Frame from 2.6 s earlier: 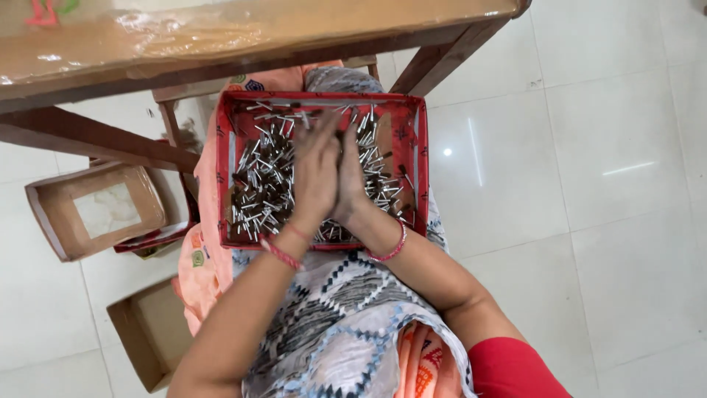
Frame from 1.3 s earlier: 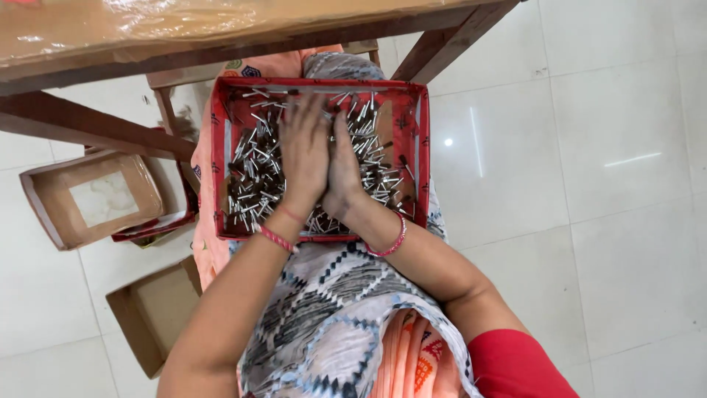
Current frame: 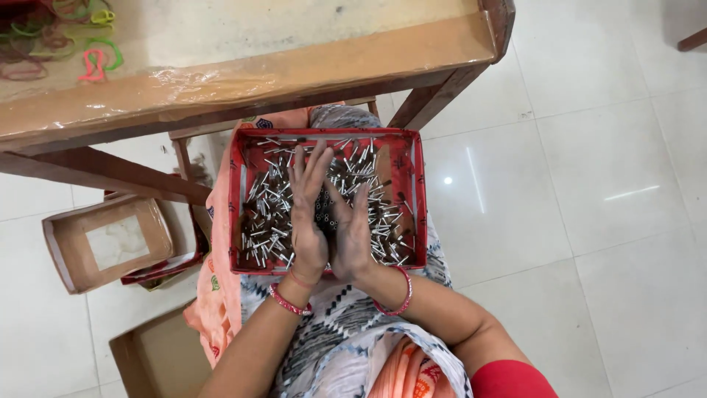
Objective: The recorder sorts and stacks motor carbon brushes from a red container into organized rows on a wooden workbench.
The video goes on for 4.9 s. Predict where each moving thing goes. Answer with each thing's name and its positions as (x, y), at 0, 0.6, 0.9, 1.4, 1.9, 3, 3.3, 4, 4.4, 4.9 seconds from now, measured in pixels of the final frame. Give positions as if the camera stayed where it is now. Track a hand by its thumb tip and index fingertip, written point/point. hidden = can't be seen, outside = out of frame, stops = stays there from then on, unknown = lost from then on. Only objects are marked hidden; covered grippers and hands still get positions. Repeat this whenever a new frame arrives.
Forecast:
left hand: (303, 198)/(328, 150) (296, 214)/(329, 159) (296, 213)/(328, 157) (308, 214)/(332, 160) (364, 184)/(368, 160) (382, 173)/(378, 147) (380, 179)/(375, 151) (171, 124)/(161, 87) outside outside
right hand: (366, 188)/(323, 181) (380, 196)/(318, 183) (380, 194)/(318, 182) (382, 196)/(321, 184) (388, 175)/(351, 156) (404, 172)/(371, 164) (398, 173)/(363, 169) (322, 150)/(307, 125) (127, 27)/outside (35, 23)/outside

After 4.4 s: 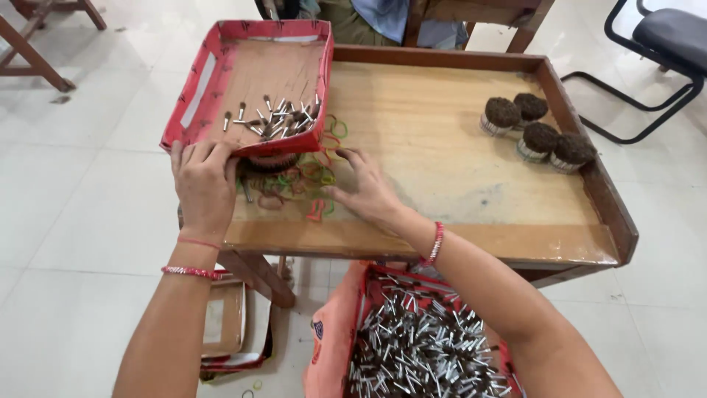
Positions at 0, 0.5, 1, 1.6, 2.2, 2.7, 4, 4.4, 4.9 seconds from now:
red cardboard tray with a few brush heads: (258, 86) (265, 65) (272, 69) (284, 77) stops
large bundle of brush heads: (271, 164) (275, 148) (372, 171) (434, 189) (412, 196) (409, 198) (408, 194) (401, 192) (407, 194)
red rubber band: hidden hidden (364, 189) (422, 195) (400, 198) stops
left hand: (234, 158)/(235, 149) (240, 132)/(244, 123) (254, 131)/(257, 127) (414, 207)/(412, 195) (393, 204)/(390, 175) (389, 204)/(385, 171) (393, 195)/(384, 159) (392, 200)/(382, 154) (372, 183)/(365, 179)
right hand: (327, 187)/(339, 148) (265, 171)/(300, 119) (359, 198)/(398, 147) (418, 219)/(437, 144) (396, 223)/(412, 160) (405, 222)/(410, 155) (392, 216)/(404, 152) (393, 211)/(400, 155) (396, 219)/(401, 159)

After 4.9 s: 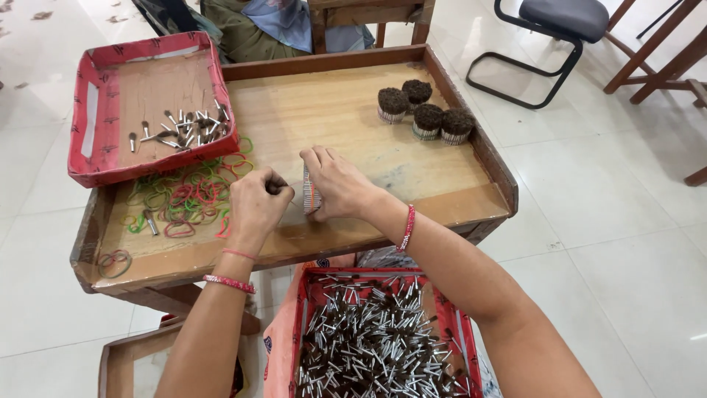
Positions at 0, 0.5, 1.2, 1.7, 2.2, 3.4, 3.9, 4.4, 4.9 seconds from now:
large bundle of brush heads: (315, 189) (320, 187) (322, 188) (334, 199) (342, 177) (339, 186) (330, 184) (320, 191) (316, 194)
red rubber band: (313, 195) (325, 194) (328, 195) (286, 185) hidden hidden hidden hidden hidden
green rubber band: hidden hidden hidden hidden hidden (305, 202) (321, 179) hidden hidden
left hand: (286, 188)/(280, 186) (303, 174)/(300, 182) (296, 143)/(294, 150) (250, 160)/(249, 170) (264, 175)/(257, 175) (287, 202)/(282, 197) (289, 186)/(281, 184) (248, 187)/(237, 179) (290, 161)/(315, 151)
right hand: (317, 216)/(306, 160) (319, 214)/(308, 151) (321, 221)/(311, 152) (340, 229)/(328, 161) (341, 203)/(339, 137) (336, 216)/(331, 147) (333, 217)/(324, 147) (321, 221)/(312, 154) (322, 216)/(305, 155)

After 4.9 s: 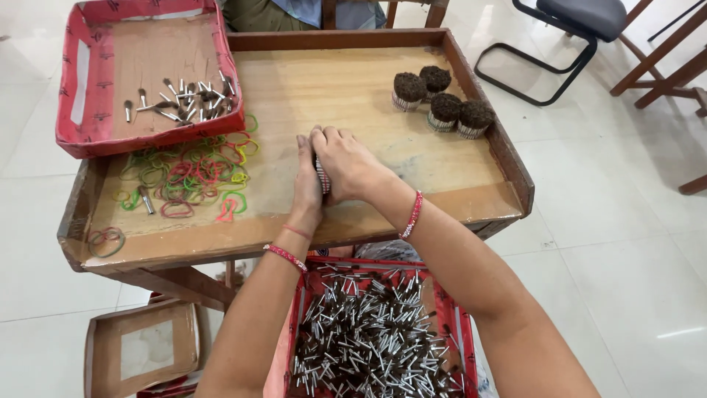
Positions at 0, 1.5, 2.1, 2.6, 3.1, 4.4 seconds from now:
left hand: (300, 137)/(325, 129) (312, 180)/(295, 141) (312, 184)/(293, 145) (298, 159)/(299, 163) (304, 137)/(293, 139) (293, 144)/(305, 133)
right hand: (329, 197)/(316, 132) (324, 194)/(325, 136) (321, 198)/(325, 138) (327, 201)/(321, 134) (327, 200)/(320, 123) (325, 200)/(307, 121)

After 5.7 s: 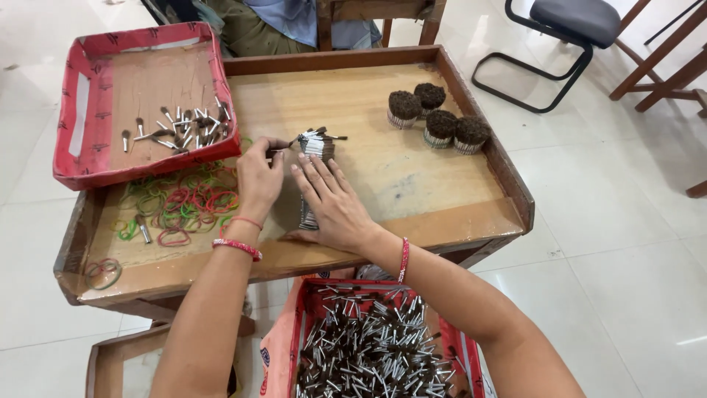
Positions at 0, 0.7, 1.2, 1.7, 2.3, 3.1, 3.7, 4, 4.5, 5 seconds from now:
single brush head: (337, 138) (334, 137) (336, 119) (326, 134) hidden hidden hidden hidden hidden hidden
single brush head: hidden hidden hidden hidden hidden hidden (326, 137) (325, 132) (337, 119) hidden
left hand: (279, 147)/(281, 142) (294, 141)/(296, 126) (291, 125)/(287, 118) (302, 131)/(298, 130) (304, 121)/(313, 130) (294, 122)/(303, 118) (301, 122)/(309, 122) (301, 121)/(308, 120) (301, 119)/(309, 120) (282, 116)/(295, 109)
right hand: (290, 234)/(298, 164) (342, 142)/(337, 124) (342, 122)/(336, 116) (331, 134)/(327, 126) (336, 141)/(320, 121) (321, 136)/(316, 134) (338, 138)/(337, 135) (331, 135)/(330, 128) (346, 123)/(348, 121) (324, 121)/(315, 118)

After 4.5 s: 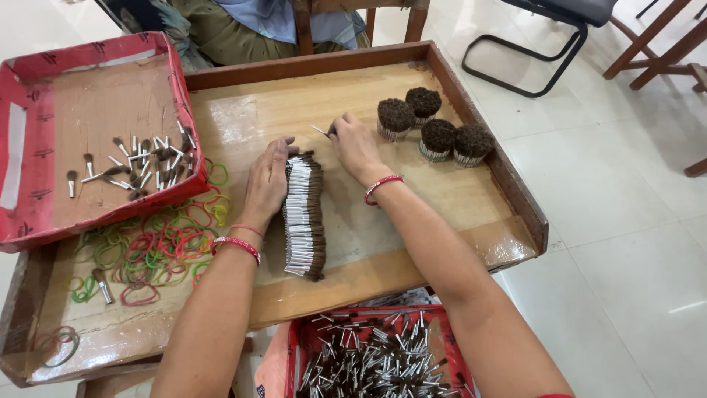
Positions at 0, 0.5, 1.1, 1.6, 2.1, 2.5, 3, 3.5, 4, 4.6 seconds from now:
large bundle of brush heads: (304, 216) (304, 216) (304, 215) (305, 217) (296, 219) (288, 221) (281, 232) (283, 215) (280, 211) (287, 194)
left hand: (279, 141)/(290, 138) (258, 137)/(273, 124) (269, 145)/(278, 127) (269, 163)/(309, 162) (258, 219)/(270, 192) (251, 222)/(263, 195) (184, 382)/(227, 329) (219, 397)/(226, 371) (273, 290)/(266, 273) (250, 330)/(248, 319)
right hand: (332, 135)/(334, 133) (307, 135)/(297, 130) (318, 119)/(299, 121) (307, 138)/(295, 134) (338, 182)/(320, 175) (313, 191)/(317, 172) (305, 271)/(282, 238) (294, 262)/(285, 244) (300, 279)/(279, 237) (277, 251)/(280, 242)

